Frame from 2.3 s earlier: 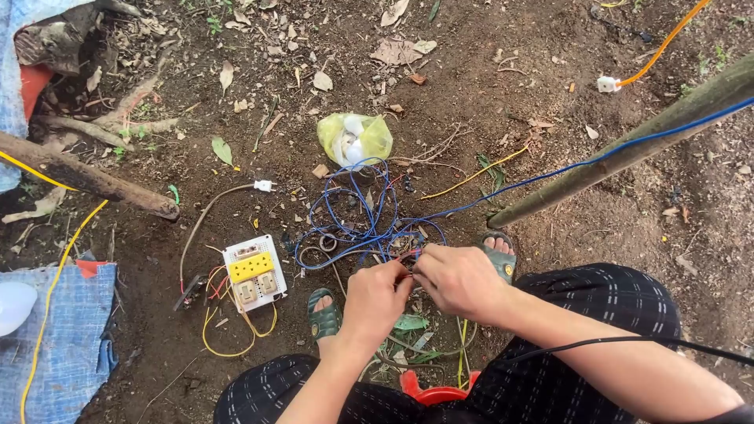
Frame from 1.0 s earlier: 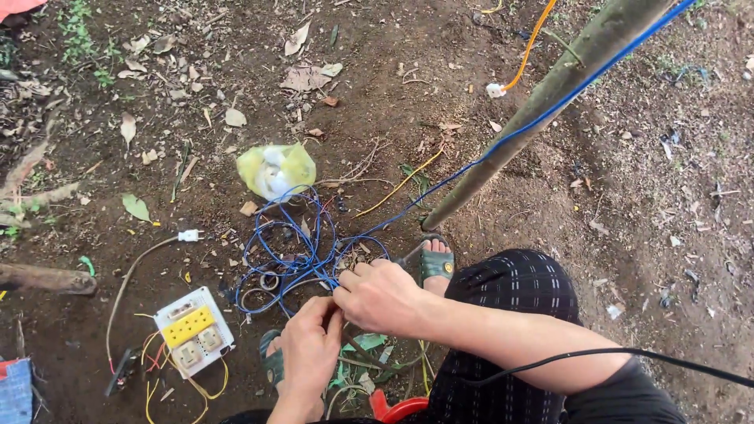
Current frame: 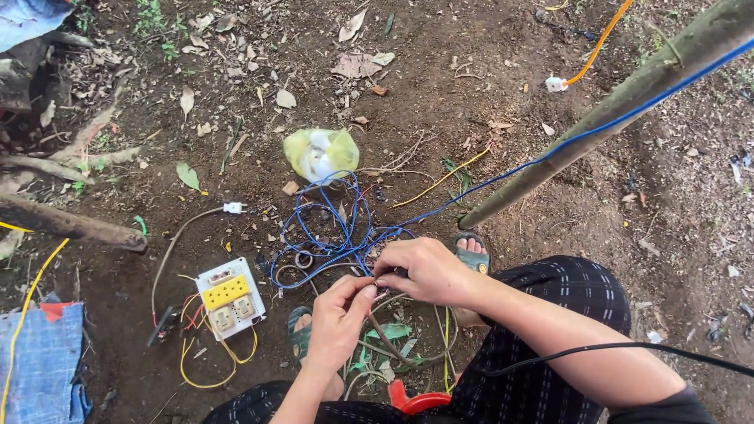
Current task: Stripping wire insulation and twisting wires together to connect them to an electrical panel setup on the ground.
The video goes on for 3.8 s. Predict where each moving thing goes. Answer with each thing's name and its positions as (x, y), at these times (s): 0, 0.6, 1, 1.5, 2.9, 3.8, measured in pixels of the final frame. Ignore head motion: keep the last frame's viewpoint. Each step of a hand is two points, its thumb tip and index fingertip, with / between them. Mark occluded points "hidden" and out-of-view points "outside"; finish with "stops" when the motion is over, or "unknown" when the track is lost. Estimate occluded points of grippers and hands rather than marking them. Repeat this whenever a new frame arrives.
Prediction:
brown sheathed cable: (395, 347) (396, 351) (403, 348) (416, 341) (443, 346) (464, 375)
left hand: (370, 292)/(378, 288) (379, 298)/(381, 300) (378, 308)/(380, 286) (216, 270)/(214, 264) (266, 262)/(262, 247) (341, 348)/(359, 321)
right hand: (385, 283)/(382, 274) (395, 294)/(390, 284) (392, 287)/(391, 280) (408, 287)/(414, 288) (426, 298)/(425, 292) (397, 318)/(391, 310)

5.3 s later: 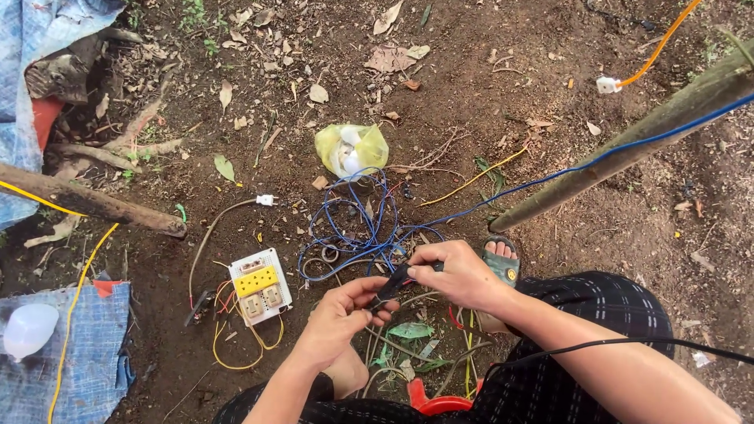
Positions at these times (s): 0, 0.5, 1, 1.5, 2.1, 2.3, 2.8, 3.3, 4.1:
black tape strip: (391, 284) (395, 290) (402, 264) (368, 216) (373, 202) (382, 189) (358, 205) (359, 193) (378, 221)
brown sheathed cable: (454, 357) (454, 357) (454, 357) (454, 357) (454, 357) (454, 357) (454, 357) (436, 292) (418, 303)
left hand: (367, 320)/(388, 282) (372, 324)/(397, 301) (392, 280)/(395, 254) (370, 240)/(377, 250) (362, 242)/(370, 203) (335, 245)/(334, 223) (358, 216)/(365, 216) (384, 238)/(391, 234) (373, 231)/(354, 221)
right hand: (416, 272)/(411, 274) (418, 276)/(415, 279) (420, 260)/(410, 265) (384, 198)/(379, 204) (396, 176)/(388, 181) (403, 173)/(394, 175) (368, 202)/(362, 202) (365, 190)/(363, 190) (381, 216)/(376, 222)

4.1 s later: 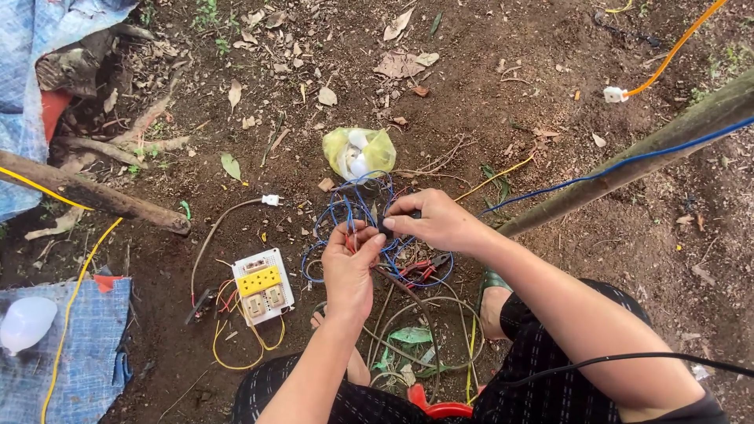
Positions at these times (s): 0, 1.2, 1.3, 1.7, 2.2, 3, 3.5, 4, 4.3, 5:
black tape strip: (386, 226) (395, 223) (404, 245) (392, 247) (402, 256) stops
left hand: (381, 236)/(362, 226) (369, 242)/(372, 222) (373, 243)/(371, 226) (381, 249)/(368, 233) (387, 258)/(381, 247) (388, 261)/(384, 251) (386, 259)/(384, 251) (390, 264)/(388, 256) (389, 261)/(385, 254) (387, 258)/(387, 254)
right hand: (390, 221)/(385, 227) (399, 220)/(397, 218) (401, 231)/(396, 229) (394, 243)/(388, 245) (401, 249)/(392, 250) (400, 250)/(392, 253) (397, 255)/(394, 253) (398, 251)/(394, 254) (400, 252)/(399, 253) (403, 262)/(394, 247)

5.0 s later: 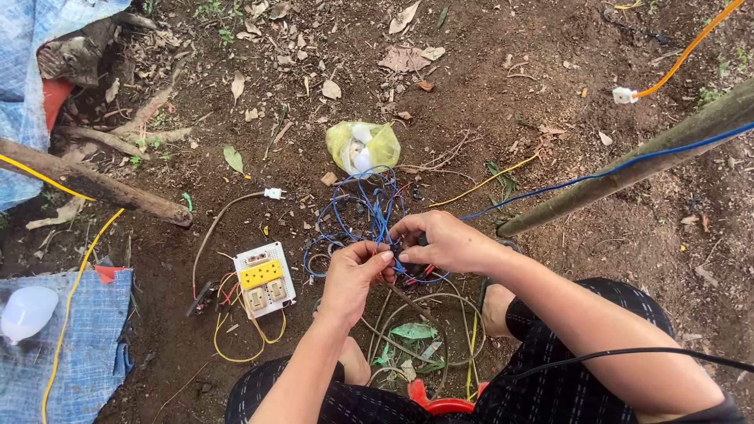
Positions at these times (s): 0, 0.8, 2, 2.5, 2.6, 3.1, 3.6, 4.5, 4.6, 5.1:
black tape strip: (403, 254) (393, 256) (394, 245) (391, 243) (390, 240) (390, 247) (390, 250) (409, 266) (402, 266) (402, 270)
left hand: (388, 254)/(388, 250) (380, 248)/(381, 245) (403, 257)/(388, 260) (400, 256)/(386, 262) (403, 254)/(386, 260) (396, 254)/(379, 261) (384, 254)/(359, 263) (390, 258)/(361, 264) (390, 264)/(361, 269) (397, 270)/(370, 276)
right hand: (405, 259)/(396, 244) (394, 256)/(388, 243) (398, 241)/(407, 243) (398, 243)/(406, 247) (398, 243)/(405, 248) (390, 242)/(399, 250) (392, 251)/(388, 248) (425, 229)/(406, 220) (406, 249)/(383, 228) (400, 260)/(399, 258)

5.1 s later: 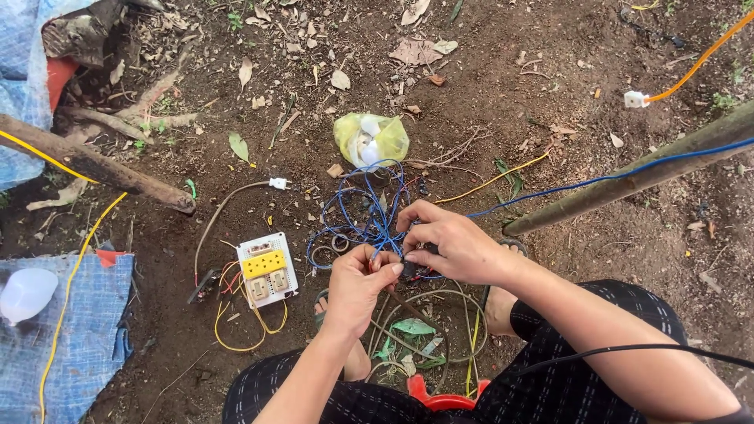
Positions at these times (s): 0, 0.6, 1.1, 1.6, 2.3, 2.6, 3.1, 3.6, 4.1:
black tape strip: (408, 267) (406, 272) (396, 268) (397, 252) (393, 252) (394, 253) (397, 249) (403, 254) (395, 270)
left hand: (402, 266)/(374, 272) (404, 267)/(378, 274) (397, 265)/(371, 274) (396, 269)/(384, 266) (386, 256)/(364, 262) (389, 257)/(361, 263) (384, 246)/(360, 256) (386, 254)/(356, 264) (388, 270)/(355, 275)
right hand: (406, 257)/(406, 255) (405, 262)/(404, 260) (406, 259)/(403, 256) (406, 254)/(406, 255) (401, 253)/(401, 255) (405, 258)/(405, 259) (411, 259)/(409, 256) (430, 254)/(413, 251) (407, 247)/(388, 242)

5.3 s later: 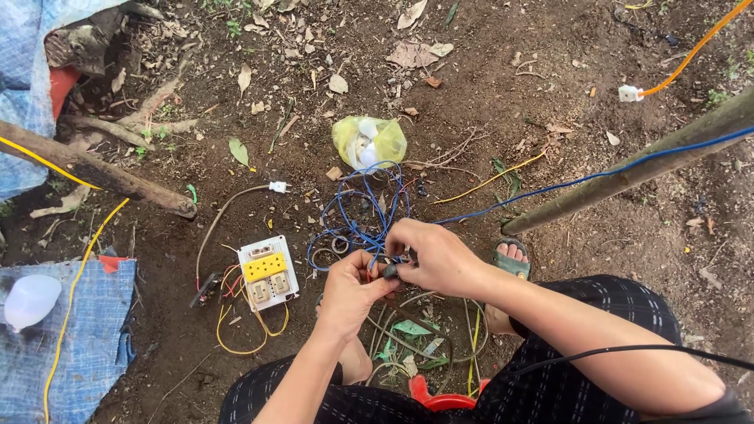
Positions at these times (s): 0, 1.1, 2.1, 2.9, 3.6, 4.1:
black tape strip: (390, 271) (391, 263) (389, 261) (392, 254) (397, 260) (405, 268)
left hand: (398, 279)/(372, 279) (394, 275)/(385, 277) (381, 263)/(367, 271) (374, 248)/(362, 260) (381, 256)/(353, 270) (393, 260)/(368, 270)
right hand: (402, 269)/(395, 253) (400, 258)/(405, 259) (397, 269)/(400, 267) (404, 273)/(408, 270) (397, 251)/(387, 247) (396, 259)/(392, 258)

